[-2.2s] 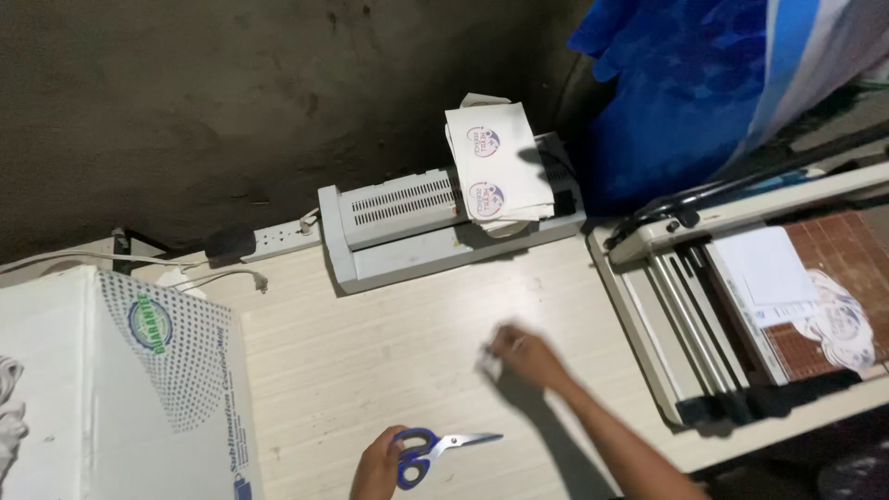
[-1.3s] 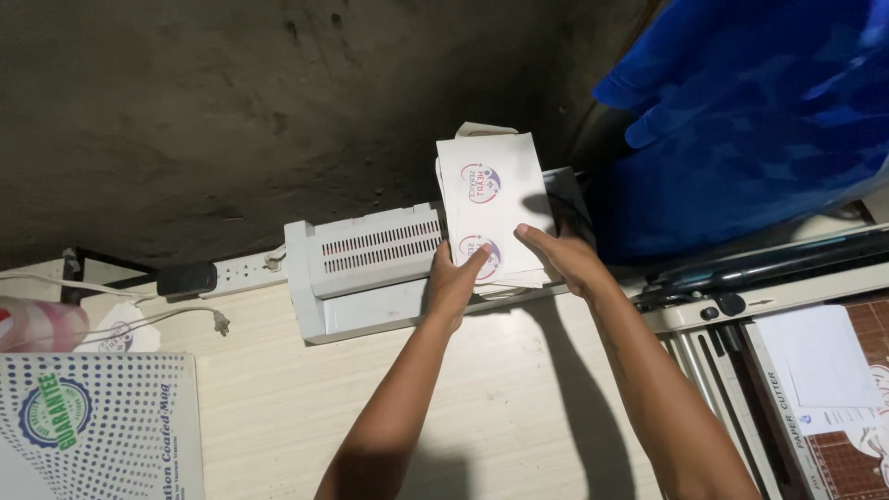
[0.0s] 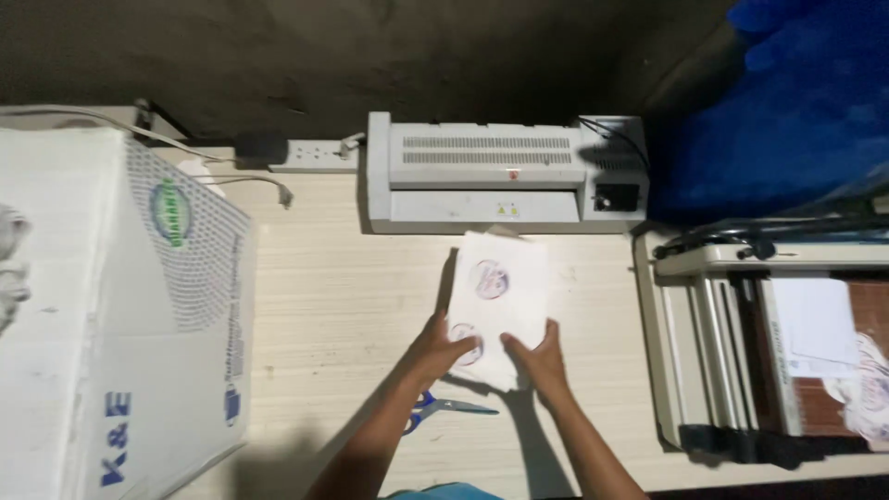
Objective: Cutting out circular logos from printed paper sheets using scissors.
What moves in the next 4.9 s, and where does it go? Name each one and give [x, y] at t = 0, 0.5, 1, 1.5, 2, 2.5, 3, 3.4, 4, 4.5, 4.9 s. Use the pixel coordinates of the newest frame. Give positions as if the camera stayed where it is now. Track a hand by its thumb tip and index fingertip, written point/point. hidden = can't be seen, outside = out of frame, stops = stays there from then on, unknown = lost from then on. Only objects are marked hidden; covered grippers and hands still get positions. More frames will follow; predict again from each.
blue-handled scissors: [439, 406] [439, 406] [489, 404] [548, 431] [483, 493] outside outside outside [572, 466] outside hidden
stack of folded printed sheets: [500, 308] [533, 302] stops
paper strip with printed logos: [478, 311] [525, 308] [521, 296] [471, 340] [440, 363] [464, 360] [417, 349] [421, 367] [418, 345] [421, 305] [425, 319]
left hand: [479, 345]/[463, 314] [501, 335]/[473, 303] [522, 334]/[498, 298] [466, 347]/[471, 333] [438, 379]/[452, 368] [465, 372]/[470, 362] [418, 370]/[429, 357] [406, 382]/[408, 359] [393, 375]/[387, 355] [408, 360]/[408, 343] [424, 368]/[428, 354]
right hand: [504, 339]/[535, 322] [573, 353]/[583, 343] [484, 411]/[488, 396] [521, 393]/[515, 392] [469, 390]/[458, 394] [451, 448]/[450, 426] [478, 392]/[486, 375] [489, 386]/[499, 365] [516, 359]/[535, 337] [440, 485]/[447, 455] [433, 461]/[441, 443]

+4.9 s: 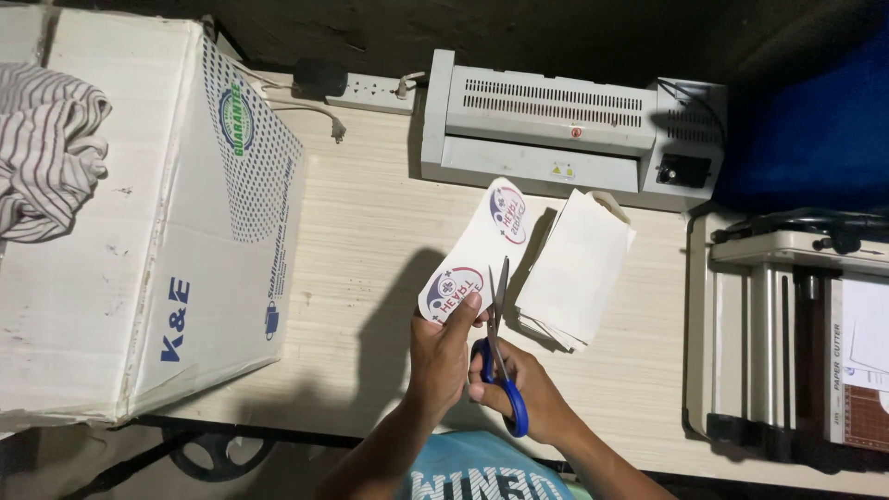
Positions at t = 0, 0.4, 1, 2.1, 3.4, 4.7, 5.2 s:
blue-handled scissors: [496, 350] [494, 351] [503, 362] [508, 368] [509, 373] [525, 321] [537, 308]
paper strip with printed logos: [478, 254] [479, 256] [485, 274] [516, 315] hidden [493, 340] [496, 321]
round logo cutout: hidden hidden hidden hidden [456, 310] [442, 303] [426, 225]
left hand: [474, 297]/[479, 286] [476, 297]/[479, 286] [473, 303]/[456, 272] [486, 334]/[485, 278] [452, 322]/[455, 279] [450, 307]/[460, 302] [418, 231]/[413, 224]
right hand: [469, 389]/[476, 377] [469, 385]/[478, 382] [486, 397]/[495, 396] [487, 409]/[495, 402] [499, 412]/[510, 412] [503, 340]/[520, 329] [507, 329]/[518, 332]

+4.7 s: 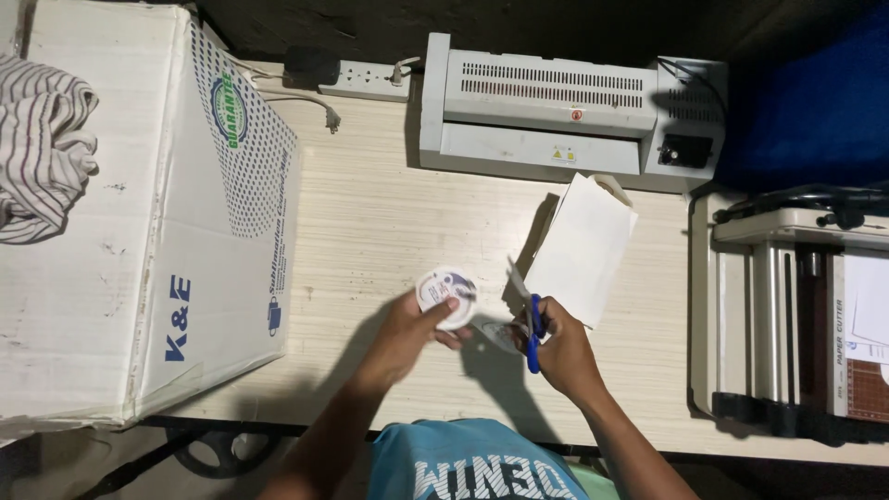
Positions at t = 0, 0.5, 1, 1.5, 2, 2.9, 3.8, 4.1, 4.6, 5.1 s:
blue-handled scissors: [529, 314] [541, 300] [539, 292] [536, 292] [502, 352] [506, 351] [497, 352] [499, 347] [507, 337] [528, 341]
paper strip with printed logos: [497, 333] [499, 314] [495, 308] [484, 314] [461, 273] [474, 275] [473, 268] [477, 275] [481, 282] [479, 288]
round logo cutout: [446, 297] [426, 219] stops
left hand: [453, 301]/[463, 296] [417, 225]/[412, 218] [438, 241]/[442, 245] [479, 310]/[481, 296] [468, 290]/[460, 269] [482, 295]/[474, 270] [490, 298]/[483, 280] [483, 290]/[484, 282] [488, 299]/[494, 298] [485, 305]/[487, 306]
right hand: [508, 333]/[524, 321] [511, 321]/[522, 325] [506, 313]/[516, 312] [499, 316]/[511, 315] [480, 390]/[487, 378] [491, 386]/[496, 382] [480, 389]/[487, 392] [477, 385]/[489, 389] [486, 368]/[495, 372] [516, 378]/[532, 383]

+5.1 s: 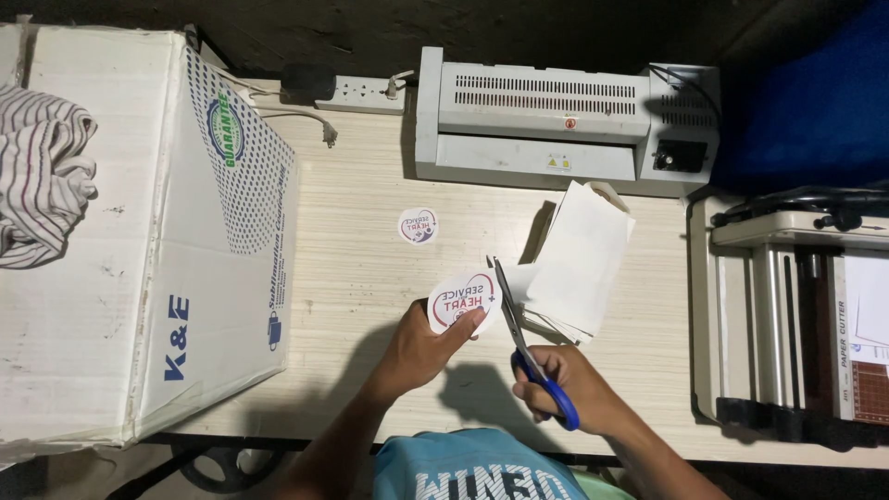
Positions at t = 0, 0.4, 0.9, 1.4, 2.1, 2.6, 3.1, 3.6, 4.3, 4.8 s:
blue-handled scissors: [524, 350] [547, 360] [548, 368] [534, 345] [516, 343] [521, 339] [565, 333] [628, 324] [674, 301] [706, 312]
paper strip with printed logos: [472, 299] [463, 311] [454, 322] [442, 240] [417, 235] [439, 247] [425, 220] stops
small white paper scrap: hidden [516, 297] [495, 318] [483, 245] [481, 234] stops
paper sheet with six logos: [582, 257] [582, 257] [582, 257] [582, 257] [582, 257] [582, 257] [582, 257] [593, 257] [607, 257] [603, 300]
left hand: [479, 316]/[481, 317] [476, 328]/[470, 311] [463, 336]/[458, 336] [453, 238]/[461, 239] [420, 251]/[418, 241] [434, 255]/[432, 249] [449, 241]/[440, 232] [549, 284]/[534, 286] [605, 323]/[608, 308] [556, 311]/[536, 269]
right hand: [513, 388]/[529, 393] [549, 400]/[565, 400] [552, 405]/[562, 406] [516, 369]/[523, 373] [496, 368]/[507, 370] [500, 364]/[510, 363] [538, 351]/[548, 350] [597, 334]/[604, 343] [632, 313]/[633, 302] [657, 327]/[663, 314]

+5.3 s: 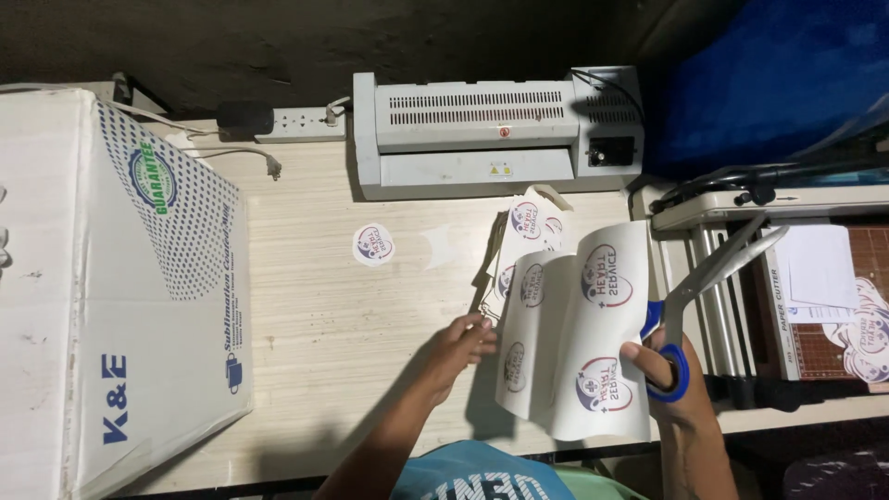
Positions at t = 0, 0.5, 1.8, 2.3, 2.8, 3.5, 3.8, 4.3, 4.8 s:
blue-handled scissors: [676, 308] [672, 282] [586, 126] [597, 277] [625, 275] [579, 255] [572, 268] [490, 366] [547, 289]
paper sheet with six logos: [572, 333] [530, 303] [484, 315] [461, 257] [494, 283] [433, 282] [360, 263] [304, 235] [398, 199]
left hand: [485, 323]/[486, 321] [439, 309]/[441, 309] [431, 307]/[436, 297] [443, 319]/[443, 306] [365, 392]/[425, 321] [438, 341]/[455, 341] [387, 314]/[407, 309] [348, 292]/[370, 288] [352, 260]/[366, 254]
right hand: [628, 347]/[624, 328] [619, 312]/[627, 308] [600, 162]/[605, 138] [551, 294]/[553, 288] [574, 298]/[581, 295] [533, 290]/[539, 276] [537, 293]/[547, 284] [470, 403]/[478, 383] [501, 311]/[505, 307]

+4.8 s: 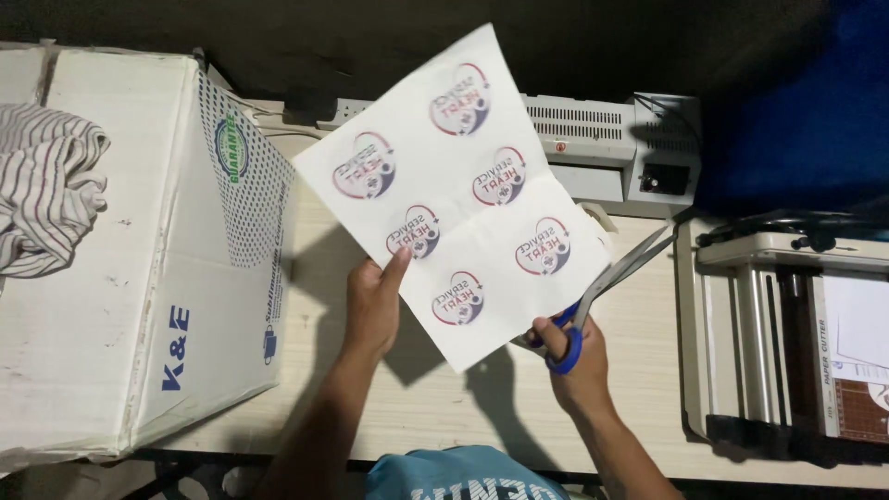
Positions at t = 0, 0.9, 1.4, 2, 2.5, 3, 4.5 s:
blue-handled scissors: [586, 303] [486, 379] [491, 377] [496, 376] [496, 376] [494, 371] [501, 353]
paper sheet with six logos: [456, 199] [441, 178] [449, 183] [447, 185] [447, 186] [445, 185] [481, 218]
left hand: [405, 251]/[416, 248] [386, 207]/[389, 209] [389, 212]/[394, 219] [385, 214]/[390, 215] [385, 213]/[389, 215] [383, 213]/[389, 211] [418, 241]/[420, 246]
right hand: [539, 319]/[541, 316] [470, 426]/[473, 400] [471, 421]/[477, 403] [481, 421]/[483, 405] [481, 418]/[485, 404] [477, 406]/[490, 408] [482, 386]/[493, 389]

